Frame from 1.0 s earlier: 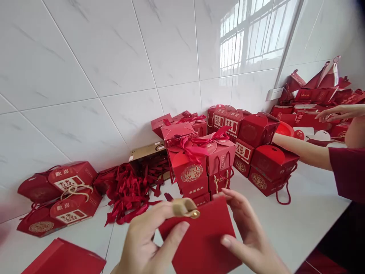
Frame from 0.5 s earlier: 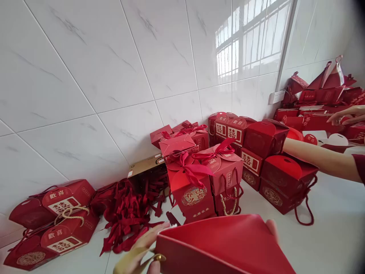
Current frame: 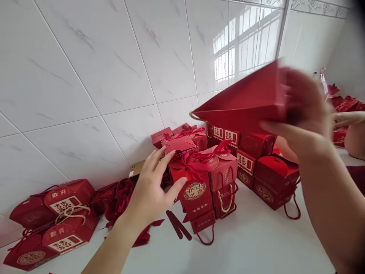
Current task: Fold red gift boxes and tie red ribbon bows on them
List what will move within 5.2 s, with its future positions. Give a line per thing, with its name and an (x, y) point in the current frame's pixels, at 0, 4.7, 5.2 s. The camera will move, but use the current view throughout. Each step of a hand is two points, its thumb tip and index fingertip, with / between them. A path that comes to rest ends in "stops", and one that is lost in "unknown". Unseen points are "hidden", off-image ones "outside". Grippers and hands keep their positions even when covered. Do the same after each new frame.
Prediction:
red gift box with tan handle: (248, 103) (212, 150) (212, 150)
right hand: (246, 119)/(248, 85) outside/(173, 238) outside/(146, 267)

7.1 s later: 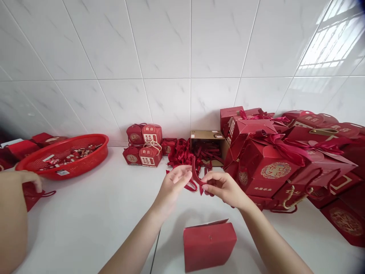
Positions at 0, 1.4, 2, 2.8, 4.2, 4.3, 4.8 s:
red satin ribbon: (195, 175) (187, 186) stops
left hand: (190, 171)/(193, 170) (173, 178)/(171, 176) (174, 178)/(171, 176) outside (198, 240)/(202, 228) (199, 240)/(205, 240) (200, 240)/(205, 241)
right hand: (201, 187)/(201, 187) (204, 143)/(207, 141) (198, 144)/(199, 142) outside (217, 250)/(215, 255) (216, 248)/(214, 251) (216, 242)/(215, 240)

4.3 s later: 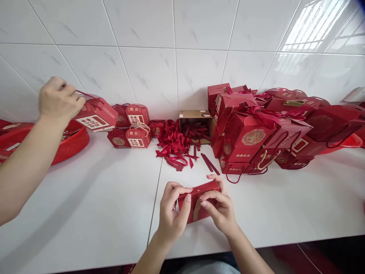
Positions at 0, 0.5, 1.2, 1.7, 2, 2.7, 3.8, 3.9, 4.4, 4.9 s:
plain red folding gift box: (198, 202) (198, 206) (205, 201) (197, 210) (202, 202) (203, 202) (202, 207) (202, 209) (197, 214) (199, 214)
tan handle strap: (197, 209) (197, 208) (184, 202) (179, 200) (187, 217) (184, 223) (180, 236) (182, 244) (174, 238) (178, 232)
left hand: (188, 196)/(193, 195) (189, 196)/(193, 197) (187, 202)/(183, 203) (174, 199)/(168, 194) (178, 212)/(197, 206) (188, 212)/(194, 211) (189, 226)/(192, 222) (190, 234)/(192, 225) (183, 224)/(188, 225) (183, 225)/(191, 222)
right hand: (202, 200)/(200, 202) (202, 196)/(201, 195) (208, 196)/(216, 192) (199, 218)/(208, 213) (205, 219)/(213, 219) (201, 216)/(208, 216) (200, 225)/(209, 225) (200, 226)/(207, 226) (194, 229)/(201, 227) (196, 226)/(203, 223)

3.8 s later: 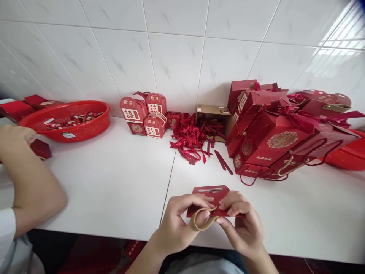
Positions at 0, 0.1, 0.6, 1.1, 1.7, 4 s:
plain red folding gift box: (211, 201) (211, 202) (205, 204) (209, 203) (210, 207) (270, 193)
tan handle strap: (199, 222) (201, 230) (193, 222) (197, 218) (201, 234) (261, 190)
left hand: (209, 214)/(212, 211) (210, 222)/(212, 214) (203, 212)/(209, 213) (204, 212)/(211, 211) (206, 224)/(217, 221) (271, 186)/(266, 177)
right hand: (219, 216)/(230, 218) (218, 217)/(228, 218) (212, 219)/(221, 218) (214, 216)/(222, 214) (216, 220)/(226, 222) (268, 194)/(272, 190)

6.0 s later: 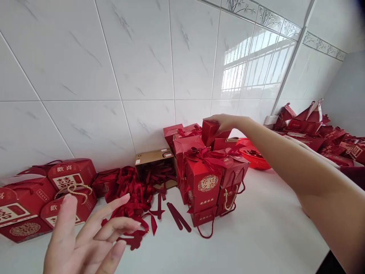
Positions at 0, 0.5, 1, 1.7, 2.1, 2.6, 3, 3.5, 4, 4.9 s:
plain red folding gift box: (216, 131) (206, 134) (209, 136) (213, 136) stops
right hand: (216, 135)/(203, 124) (207, 143)/(199, 129) (209, 141)/(202, 132) (270, 172)/(249, 140) (238, 200)/(255, 190) (221, 185)/(230, 176) (218, 184)/(226, 174) (220, 187)/(229, 176) (222, 190)/(238, 179) (225, 195)/(241, 179)

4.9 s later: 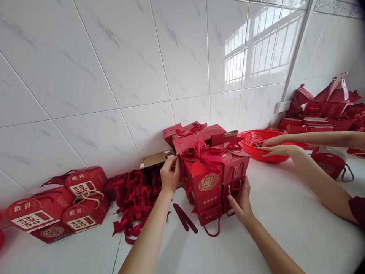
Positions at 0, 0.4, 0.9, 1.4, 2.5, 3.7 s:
red satin ribbon: (133, 231) (133, 231) (133, 231) (133, 231) (133, 231) outside
left hand: (178, 160)/(180, 157) (175, 164)/(174, 156) (178, 160)/(177, 158) (181, 164)/(182, 156) (149, 258)/(157, 250) outside
right hand: (229, 194)/(246, 177) (232, 193)/(252, 177) (230, 193)/(247, 176) (231, 193)/(247, 177) outside/(165, 264) outside/(173, 242)

